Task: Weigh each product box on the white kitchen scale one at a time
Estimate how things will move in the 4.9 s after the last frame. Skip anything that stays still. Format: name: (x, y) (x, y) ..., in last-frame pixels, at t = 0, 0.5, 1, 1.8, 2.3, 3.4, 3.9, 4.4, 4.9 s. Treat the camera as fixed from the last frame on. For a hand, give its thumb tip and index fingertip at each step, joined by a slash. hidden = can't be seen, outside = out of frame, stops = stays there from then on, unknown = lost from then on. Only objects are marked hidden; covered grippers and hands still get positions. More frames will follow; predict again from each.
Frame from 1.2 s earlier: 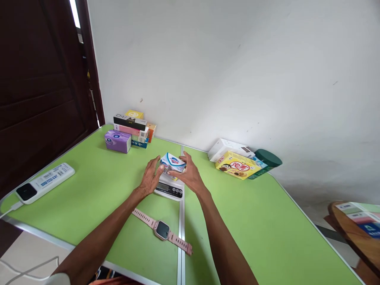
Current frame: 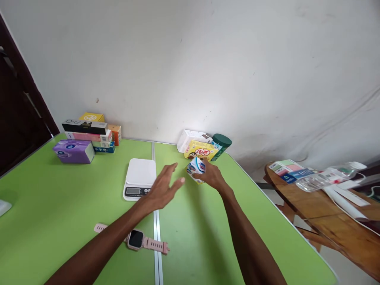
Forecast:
white and blue soap box: (196, 168) (200, 165) (205, 164) stops
purple tissue pack: (74, 151) (74, 151) (74, 151) (83, 155) (103, 152) (144, 166) stops
left hand: (181, 179)/(178, 165) (201, 193)/(196, 181) (173, 196)/(170, 178) (69, 149)/(73, 155) (84, 156)/(89, 155) (108, 162)/(122, 164) (108, 162)/(123, 165) (112, 165)/(119, 161) (130, 175)/(132, 160)
right hand: (193, 175)/(197, 166) (201, 171)/(201, 157) (205, 164)/(209, 152) (83, 174)/(98, 161) (104, 169)/(119, 150) unknown

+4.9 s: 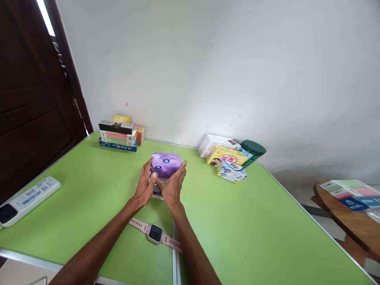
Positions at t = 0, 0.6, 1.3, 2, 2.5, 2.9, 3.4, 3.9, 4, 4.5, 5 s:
purple tissue pack: (166, 165) (254, 201) (264, 178) stops
long black and white box: (116, 127) (116, 127) (116, 127) (116, 127) (120, 129) (121, 129) (120, 130) (123, 125) (126, 123) (155, 153) (165, 171)
left hand: (156, 171)/(157, 158) (219, 227)/(216, 197) (201, 213)/(204, 205) (132, 161)/(127, 155) (105, 135)/(107, 136) (107, 123)/(109, 124) unknown
right hand: (153, 172)/(185, 161) (235, 198)/(292, 207) (253, 182)/(284, 182) (253, 218)/(270, 204) (140, 139)/(143, 141) (128, 126)/(133, 129) (128, 128)/(133, 130) (132, 123)/(135, 123) (135, 123)/(139, 122) (167, 156)/(172, 148) (184, 175)/(185, 170)

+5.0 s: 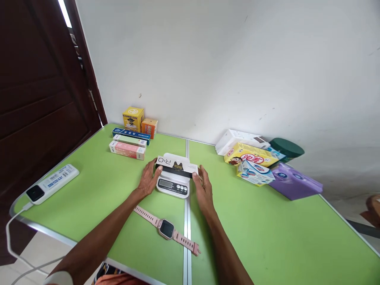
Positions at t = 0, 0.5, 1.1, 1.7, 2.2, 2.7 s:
long black and white box: (176, 166) (176, 167) (176, 167) (177, 167) (220, 181) (273, 202)
left hand: (160, 166)/(158, 158) (151, 161)/(153, 158) (152, 162)/(154, 159) (162, 170)/(159, 157) (203, 196)/(191, 169) (257, 215)/(242, 187)
right hand: (198, 172)/(199, 166) (203, 174)/(198, 174) (202, 174)/(197, 174) (200, 174)/(201, 166) (242, 190)/(241, 178) (296, 209)/(309, 213)

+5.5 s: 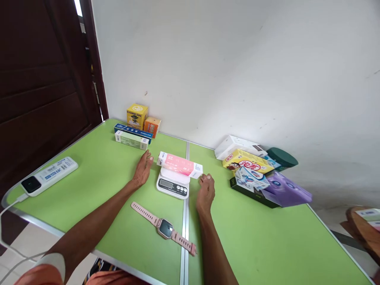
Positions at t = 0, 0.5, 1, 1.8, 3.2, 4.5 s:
long pink box: (179, 165) (179, 165) (179, 165) (225, 188) (274, 204) (274, 204)
long pale green box: (131, 140) (131, 140) (131, 140) (131, 140) (131, 140) (149, 138)
right hand: (208, 177)/(204, 172) (210, 178)/(202, 174) (211, 178)/(204, 174) (255, 206)/(246, 193) unknown

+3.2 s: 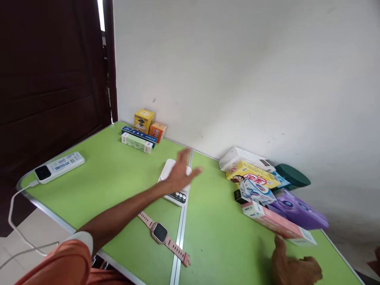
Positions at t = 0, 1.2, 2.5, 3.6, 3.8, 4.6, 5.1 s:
long pale green box: (137, 143) (153, 141) (181, 170) (182, 169) (194, 170) (292, 213) (280, 206)
left hand: (202, 168)/(192, 150) (139, 138)/(136, 131) (155, 156)/(157, 162) (170, 166)/(165, 152) (180, 170)/(174, 152) (291, 215)/(260, 183) (228, 177)/(215, 154)

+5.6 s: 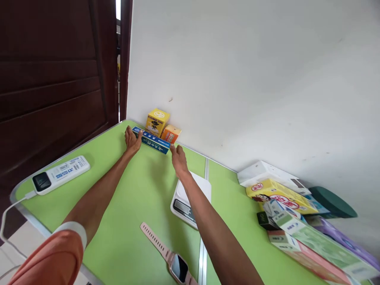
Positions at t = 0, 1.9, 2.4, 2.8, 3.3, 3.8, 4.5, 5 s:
blue toothpaste box: (152, 141) (199, 184) (199, 184) (199, 184) (199, 184) (198, 183) (244, 196) (357, 226)

